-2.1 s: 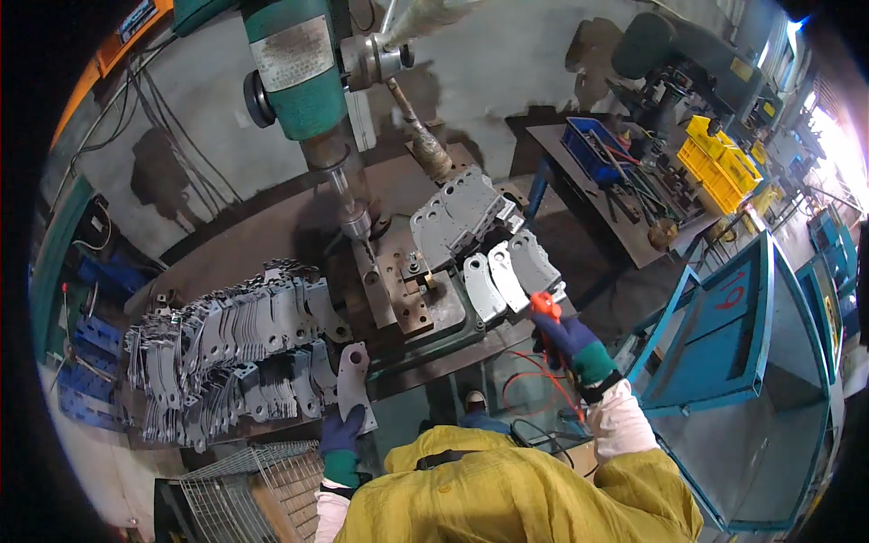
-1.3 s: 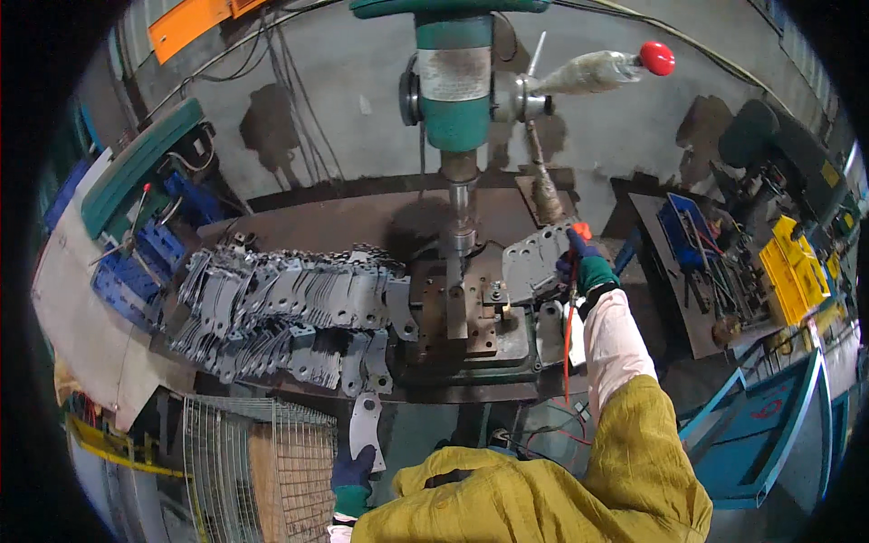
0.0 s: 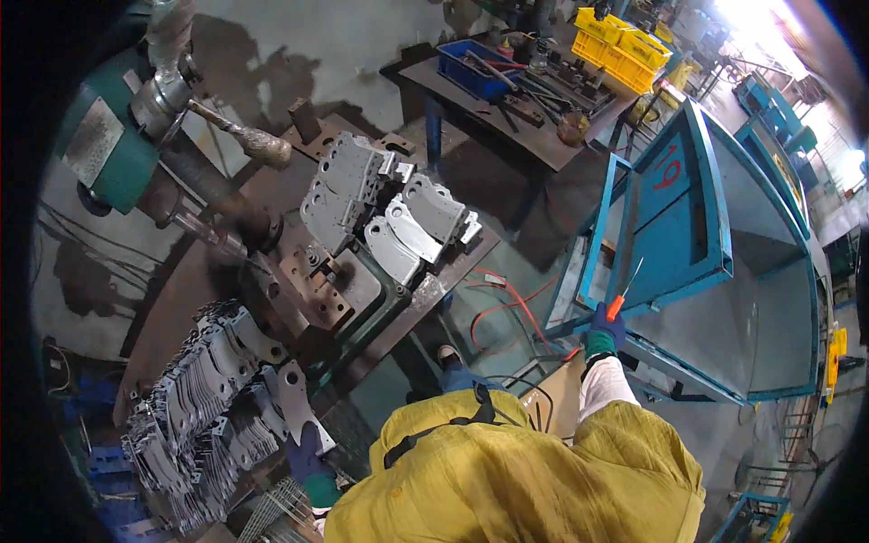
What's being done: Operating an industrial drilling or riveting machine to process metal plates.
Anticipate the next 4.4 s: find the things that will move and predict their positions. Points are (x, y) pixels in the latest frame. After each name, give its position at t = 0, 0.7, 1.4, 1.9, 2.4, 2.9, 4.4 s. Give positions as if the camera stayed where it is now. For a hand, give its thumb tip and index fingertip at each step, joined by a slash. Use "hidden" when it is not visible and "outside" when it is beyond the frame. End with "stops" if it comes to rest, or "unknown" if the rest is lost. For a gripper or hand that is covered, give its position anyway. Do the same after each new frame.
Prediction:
curved gray metal plate with holes: (296, 405) (298, 387) (288, 330) (290, 317) stops
wrapped drill press feed lever with red knob: (170, 30) (170, 30) (170, 30) (170, 30) (162, 28) (155, 75) (272, 34)
left hand: (306, 425)/(298, 420) (307, 412)/(305, 404) (293, 348)/(295, 347) (294, 330)/(293, 335) (298, 329)/(298, 331) (293, 327)/(301, 327) (304, 329)/(303, 333)
right hand: (600, 303)/(609, 313) (604, 291)/(605, 308) (503, 184)/(497, 176) unknown

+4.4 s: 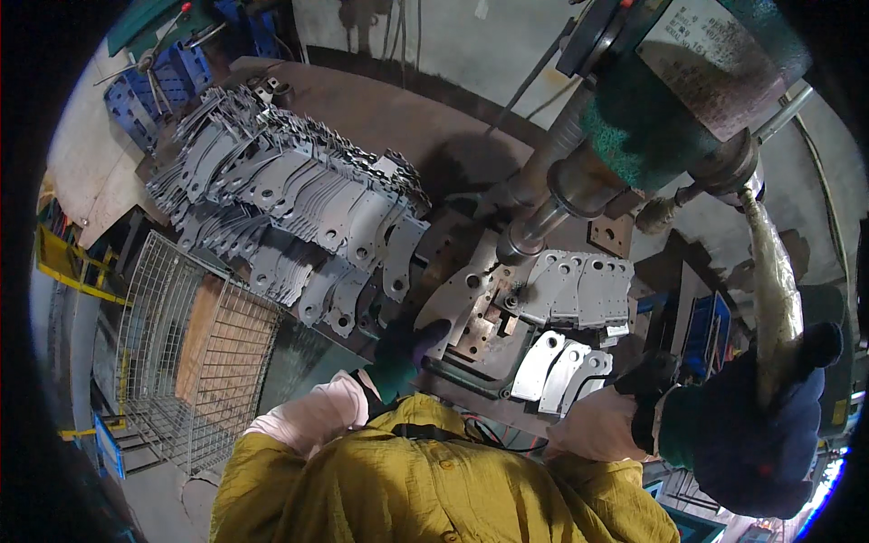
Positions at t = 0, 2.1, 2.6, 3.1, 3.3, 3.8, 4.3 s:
curved gray metal plate with holes: (454, 301) (461, 305) (473, 285) stops
wrapped drill press feed lever with red knob: (774, 299) (816, 250) (808, 261) (785, 290) (781, 295) (776, 303) (773, 306)
left hand: (444, 326)/(433, 311) (446, 315)/(441, 305) (438, 282)/(438, 272) (450, 286)/(443, 276) (452, 283)/(444, 268) (451, 283)/(445, 270) (445, 282)/(446, 271)

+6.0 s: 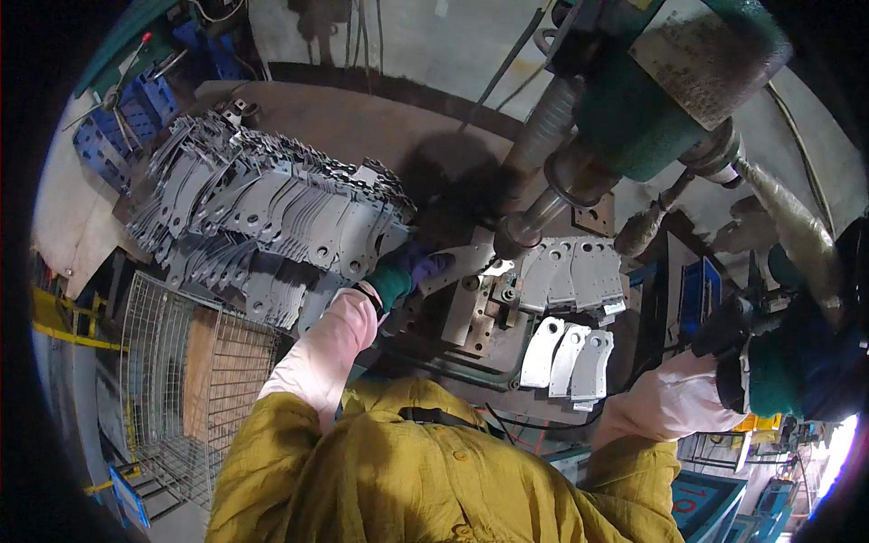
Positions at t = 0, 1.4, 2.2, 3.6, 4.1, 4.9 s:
curved gray metal plate with holes: (459, 263) (458, 262) (455, 263) (459, 261) (451, 215) (445, 297)
wrapped drill press feed lever with red knob: hidden (775, 275) (774, 280) (772, 262) (799, 240) (791, 215)
left hand: (457, 261)/(441, 254) (451, 257)/(442, 248) (442, 256)/(443, 251) (454, 255)/(447, 254) (440, 231)/(442, 223) (456, 337)/(462, 331)

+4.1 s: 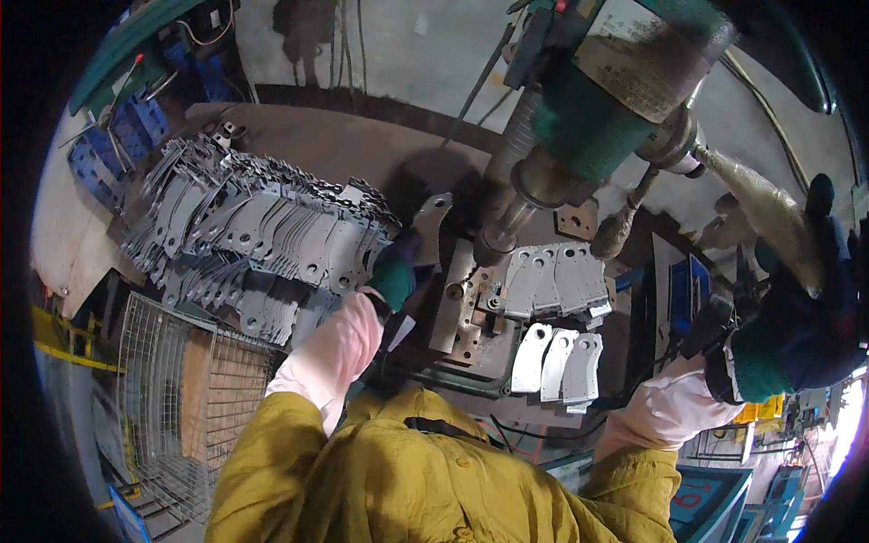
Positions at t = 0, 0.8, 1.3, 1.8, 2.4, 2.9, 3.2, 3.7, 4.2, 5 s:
curved gray metal plate with holes: (428, 229) (425, 309) (445, 317) (449, 288) (448, 287) (450, 290) (450, 291) (449, 292) (449, 293) (442, 288)
wrapped drill press feed lever with red knob: (771, 214) (761, 191) (761, 191) (764, 203) (735, 221) (737, 238) (740, 249) (739, 253) (739, 255) (775, 209)
left hand: (418, 246)/(420, 238) (439, 346)/(445, 340) (414, 311)/(431, 266) (413, 292)/(420, 268) (413, 281)/(417, 263) (417, 286)/(417, 269) (416, 291)/(419, 268) (414, 289)/(415, 268) (416, 284)/(413, 270) (407, 292)/(414, 270)
right hand: (822, 261)/(833, 232) (452, 357)/(468, 311) (479, 341)/(493, 290) unknown

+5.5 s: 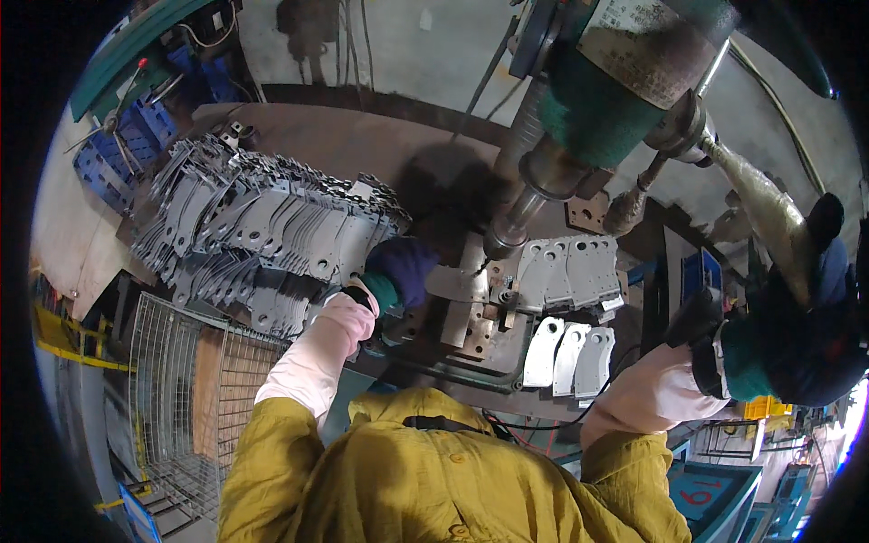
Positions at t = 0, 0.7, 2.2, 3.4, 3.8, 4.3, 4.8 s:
curved gray metal plate with holes: (451, 282) (449, 283) (448, 285) (454, 264) stops
wrapped drill press feed lever with red knob: (771, 217) (755, 230) (751, 248) hidden (761, 218) (755, 231) (755, 239)
left hand: (417, 284)/(424, 268) (414, 280)/(423, 262) (418, 281)/(423, 261) (423, 272)/(427, 251) stops
right hand: (804, 259)/(808, 258) (774, 267)/(786, 296) (772, 307)/(772, 339) unknown

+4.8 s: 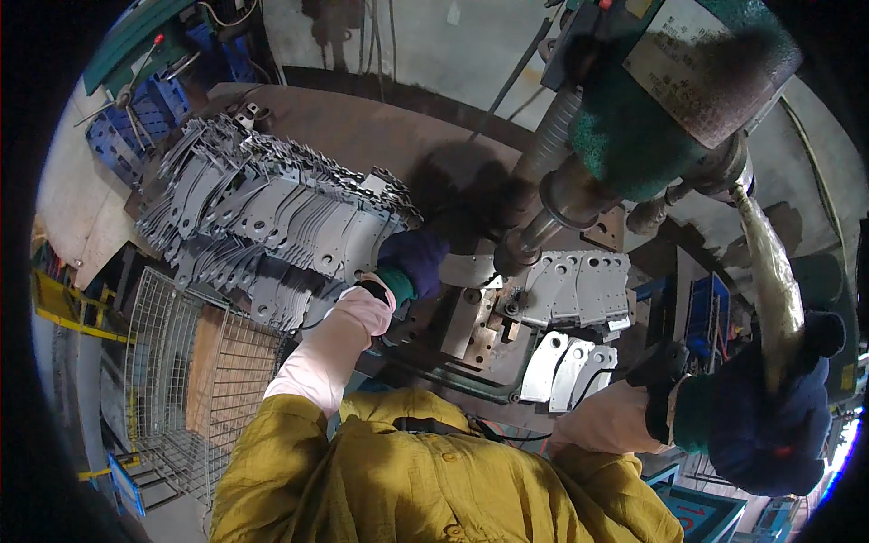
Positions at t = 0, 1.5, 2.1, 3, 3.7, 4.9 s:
wrapped drill press feed lever with red knob: (775, 288) (771, 284) (809, 254) (798, 269) (783, 284) (779, 296)
left hand: (430, 277)/(435, 252) (432, 273)/(438, 250) (425, 252)/(433, 238) stops
right hand: (792, 339)/(800, 390) (805, 345)/(824, 372) unknown

